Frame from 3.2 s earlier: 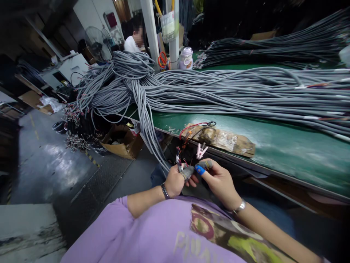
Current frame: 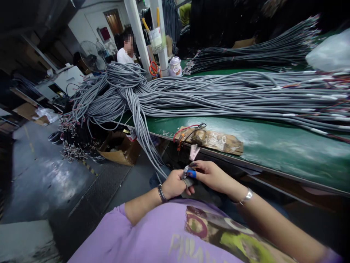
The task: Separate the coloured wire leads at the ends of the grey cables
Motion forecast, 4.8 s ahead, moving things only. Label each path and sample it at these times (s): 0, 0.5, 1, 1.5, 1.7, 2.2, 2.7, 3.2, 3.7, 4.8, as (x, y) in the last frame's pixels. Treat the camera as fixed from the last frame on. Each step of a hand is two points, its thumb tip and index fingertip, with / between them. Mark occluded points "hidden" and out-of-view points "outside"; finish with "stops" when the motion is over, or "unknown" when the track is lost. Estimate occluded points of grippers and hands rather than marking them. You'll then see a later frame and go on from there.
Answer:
left hand: (200, 179)/(194, 185) (195, 172)/(193, 182) (190, 172)/(191, 182) (189, 168)/(189, 177) (188, 168)/(189, 177) (186, 168)/(186, 178) (188, 166)/(188, 173) (191, 166)/(191, 170) (191, 170)/(191, 178) (190, 167)/(192, 175)
right hand: (187, 172)/(190, 175) (191, 169)/(194, 174) (189, 168)/(189, 170) (188, 166)/(193, 171) (188, 166)/(192, 171) (186, 166)/(190, 171) (198, 149)/(192, 157) (196, 145)/(193, 152) stops

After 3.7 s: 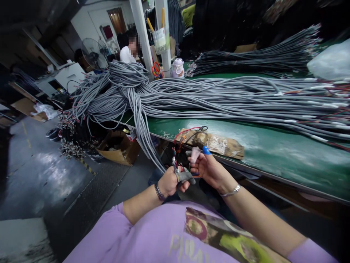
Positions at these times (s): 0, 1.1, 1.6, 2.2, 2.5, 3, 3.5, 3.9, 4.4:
left hand: (192, 172)/(191, 180) (190, 170)/(192, 177) (189, 163)/(190, 171) (190, 170)/(189, 177) (195, 177)/(191, 183) (193, 175)/(192, 181) (194, 176)/(192, 183) (187, 169)/(188, 177) (185, 168)/(187, 177)
right hand: (200, 148)/(191, 156) (197, 148)/(191, 154) (197, 148)/(193, 153) (200, 154)/(192, 165) (192, 171)/(197, 174) (195, 168)/(195, 173) (186, 171)/(190, 174) (184, 165)/(189, 171) (185, 169)/(191, 172)

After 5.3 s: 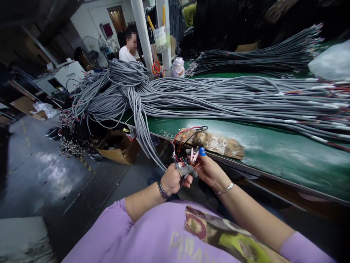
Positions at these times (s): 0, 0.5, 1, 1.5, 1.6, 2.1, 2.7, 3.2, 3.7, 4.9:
left hand: (193, 166)/(193, 173) (194, 169)/(194, 178) (192, 167)/(193, 175) (193, 165)/(193, 174) (193, 167)/(193, 175) (189, 163)/(191, 172) (190, 162)/(192, 171) (189, 166)/(191, 174) (196, 176)/(193, 182) (194, 166)/(193, 173)
right hand: (199, 148)/(192, 156) (203, 147)/(192, 155) (198, 148)/(192, 155) (200, 147)/(193, 155) (201, 146)/(192, 155) (197, 149)/(192, 154) (200, 147)/(192, 155) (206, 151)/(192, 158) (189, 168)/(191, 173) (199, 146)/(192, 153)

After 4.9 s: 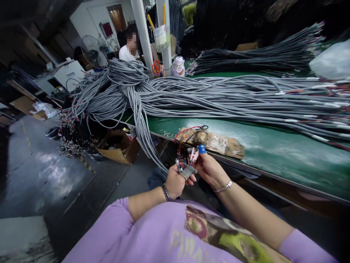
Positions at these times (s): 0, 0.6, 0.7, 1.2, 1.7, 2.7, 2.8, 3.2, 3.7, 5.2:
bunch of grey cables with coloured wire leads: (148, 147) (154, 150) (155, 149) (157, 155) (155, 152) (154, 150) (153, 151) (150, 152) stops
left hand: (195, 166)/(194, 173) (193, 172)/(197, 176) (196, 174)/(198, 176) (201, 191)/(199, 193) (200, 197)/(198, 196) (196, 182)/(202, 181) (190, 176)/(195, 175) (191, 180)/(195, 172) (194, 180)/(192, 189) (201, 182)/(197, 187)
right hand: (199, 145)/(193, 153) (209, 167)/(208, 167) (211, 170)/(208, 166) (205, 186)/(198, 177) (199, 193)/(193, 185) (215, 177)/(210, 178) (217, 176)/(212, 177) (202, 177)/(201, 177) (193, 174)/(195, 180) (193, 175)/(195, 178)

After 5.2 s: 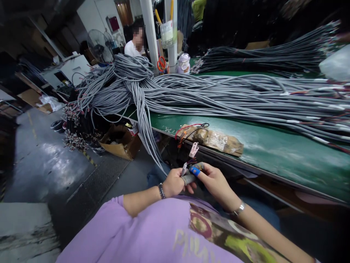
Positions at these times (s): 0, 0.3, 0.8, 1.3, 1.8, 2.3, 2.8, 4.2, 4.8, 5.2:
left hand: (198, 176)/(194, 181) (195, 173)/(192, 180) (196, 173)/(191, 180) (188, 168)/(187, 173) (187, 166)/(183, 174) (190, 167)/(185, 176) (192, 164)/(190, 169) (194, 164)/(189, 172) (195, 161)/(189, 167) (193, 164)/(188, 171)
right hand: (191, 169)/(192, 172) (192, 168)/(193, 172) (193, 166)/(194, 171) (191, 170)/(194, 174) (194, 166)/(191, 167) (192, 163)/(194, 167) (196, 149)/(194, 156) (198, 146)/(191, 152) stops

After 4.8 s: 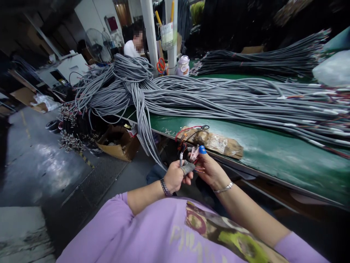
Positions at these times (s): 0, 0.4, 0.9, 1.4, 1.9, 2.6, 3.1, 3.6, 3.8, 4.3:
left hand: (196, 163)/(190, 170) (194, 167)/(189, 174) (194, 162)/(189, 170) (192, 166)/(188, 173) (193, 163)/(189, 169) (191, 169)/(187, 175) (196, 175)/(191, 180) (193, 160)/(191, 167) stops
right hand: (200, 145)/(192, 153) (198, 146)/(191, 153) (199, 146)/(193, 153) (199, 146)/(193, 152) (200, 147)/(192, 155) (196, 158)/(191, 165) (196, 167)/(192, 168) (198, 149)/(194, 158) (198, 148)/(195, 158) (201, 145)/(191, 154)

